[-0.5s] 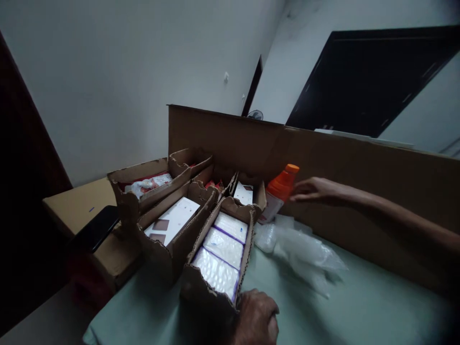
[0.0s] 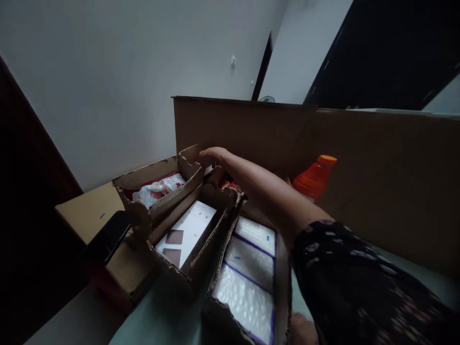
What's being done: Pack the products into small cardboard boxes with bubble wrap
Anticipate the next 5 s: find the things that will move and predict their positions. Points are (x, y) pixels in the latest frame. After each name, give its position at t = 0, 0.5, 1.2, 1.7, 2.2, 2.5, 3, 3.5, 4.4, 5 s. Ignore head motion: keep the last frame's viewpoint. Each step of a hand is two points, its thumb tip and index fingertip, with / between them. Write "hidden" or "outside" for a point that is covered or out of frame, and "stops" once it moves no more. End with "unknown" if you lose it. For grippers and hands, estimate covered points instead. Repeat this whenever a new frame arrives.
bubble wrap strip: hidden (230, 144) (344, 329) (321, 265) (316, 268) stops
right hand: (194, 163)/(196, 162) (235, 150)/(235, 148) outside (318, 286)/(306, 271) (315, 321)/(299, 300) (313, 320)/(300, 300) (314, 320)/(301, 302) (338, 316)/(326, 296) (307, 286)/(296, 271) outside

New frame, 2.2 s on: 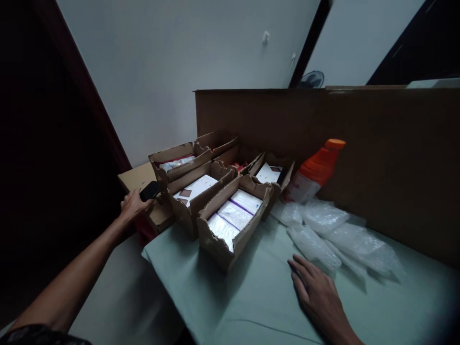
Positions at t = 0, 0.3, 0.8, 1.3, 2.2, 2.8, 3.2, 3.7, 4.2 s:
cardboard box with purple-edged tissue packs: (234, 219) (234, 219) (234, 219) (234, 219) (234, 219) (234, 219) (234, 219) (231, 220) (280, 295)
left hand: (151, 200)/(142, 190) (159, 190)/(147, 186) (147, 224)/(146, 221) (299, 333)/(293, 310) (291, 277)/(287, 266) (297, 302)/(294, 286) (237, 316)/(239, 306) (218, 272)/(201, 246) (234, 316)/(216, 278)
right hand: (294, 273)/(286, 261) (293, 273)/(287, 261) (293, 272)/(287, 262) (311, 269)/(306, 256) (296, 252)/(290, 241) (302, 301)/(292, 287) (294, 267)/(285, 251) (258, 218)/(256, 205) outside/(339, 331)

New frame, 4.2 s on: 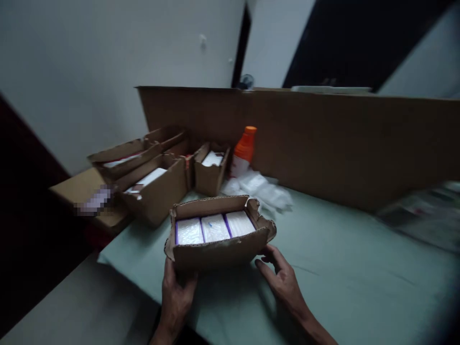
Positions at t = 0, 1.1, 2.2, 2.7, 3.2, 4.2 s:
cardboard box with purple-edged tissue packs: (218, 236) (281, 215) hidden (274, 222) (273, 219) (275, 216)
bubble wrap sheet: (275, 196) (275, 196) (275, 196) (285, 191) (317, 191) (268, 292)
left hand: (191, 266)/(177, 246) (245, 229)/(242, 216) unknown
right hand: (258, 258)/(256, 246) (300, 252)/(299, 241) unknown

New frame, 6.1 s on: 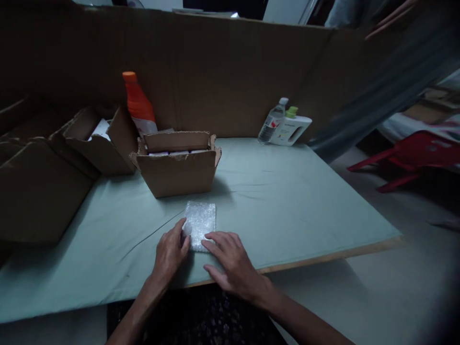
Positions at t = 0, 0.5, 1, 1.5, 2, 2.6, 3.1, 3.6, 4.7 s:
cardboard box with purple-edged tissue packs: (178, 166) (178, 166) (178, 166) (181, 172) (170, 183) (180, 189) (180, 189) (180, 189) (183, 176)
bubble wrap sheet: (199, 226) (202, 243) (209, 243) (253, 199) (190, 177) (179, 176) (182, 174) (178, 183) (179, 166)
left hand: (186, 236)/(185, 221) (185, 246)/(188, 231) (172, 210)/(172, 193) (159, 189)/(166, 190) (154, 201)/(158, 198) (161, 175)/(172, 174) (171, 172)/(173, 167) (139, 192)/(147, 192) (163, 192)/(154, 180)
right hand: (209, 256)/(202, 239) (209, 245)/(205, 232) (216, 243)/(214, 239) (258, 191)/(257, 186) (183, 168)/(187, 158) (182, 171)/(184, 176) (198, 174)/(202, 176) (214, 174)/(213, 175) (214, 185)/(214, 174)

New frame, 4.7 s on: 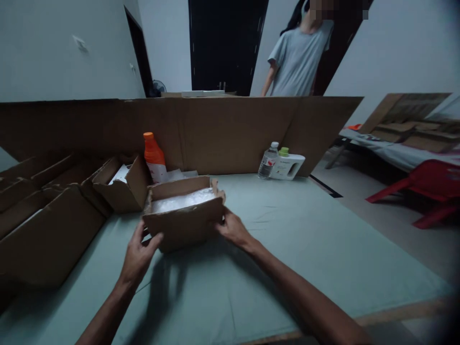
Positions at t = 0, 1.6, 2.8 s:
cardboard box with purple-edged tissue packs: (184, 215) hidden (319, 183)
left hand: (165, 230)/(158, 217) (254, 252)/(262, 240) (120, 186)/(123, 187)

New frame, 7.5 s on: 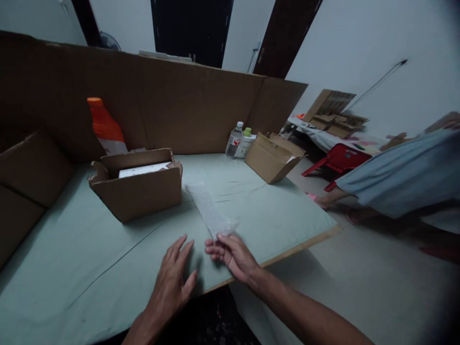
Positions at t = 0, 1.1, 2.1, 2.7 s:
bubble wrap strip: (209, 211) (230, 243) (222, 236) (216, 237)
left hand: (190, 267)/(193, 243) (207, 272)/(213, 271) (207, 266)/(213, 260) (200, 264)/(209, 254)
right hand: (215, 233)/(211, 240) (245, 255)/(237, 243) (228, 265)/(221, 260) (220, 262)/(213, 255)

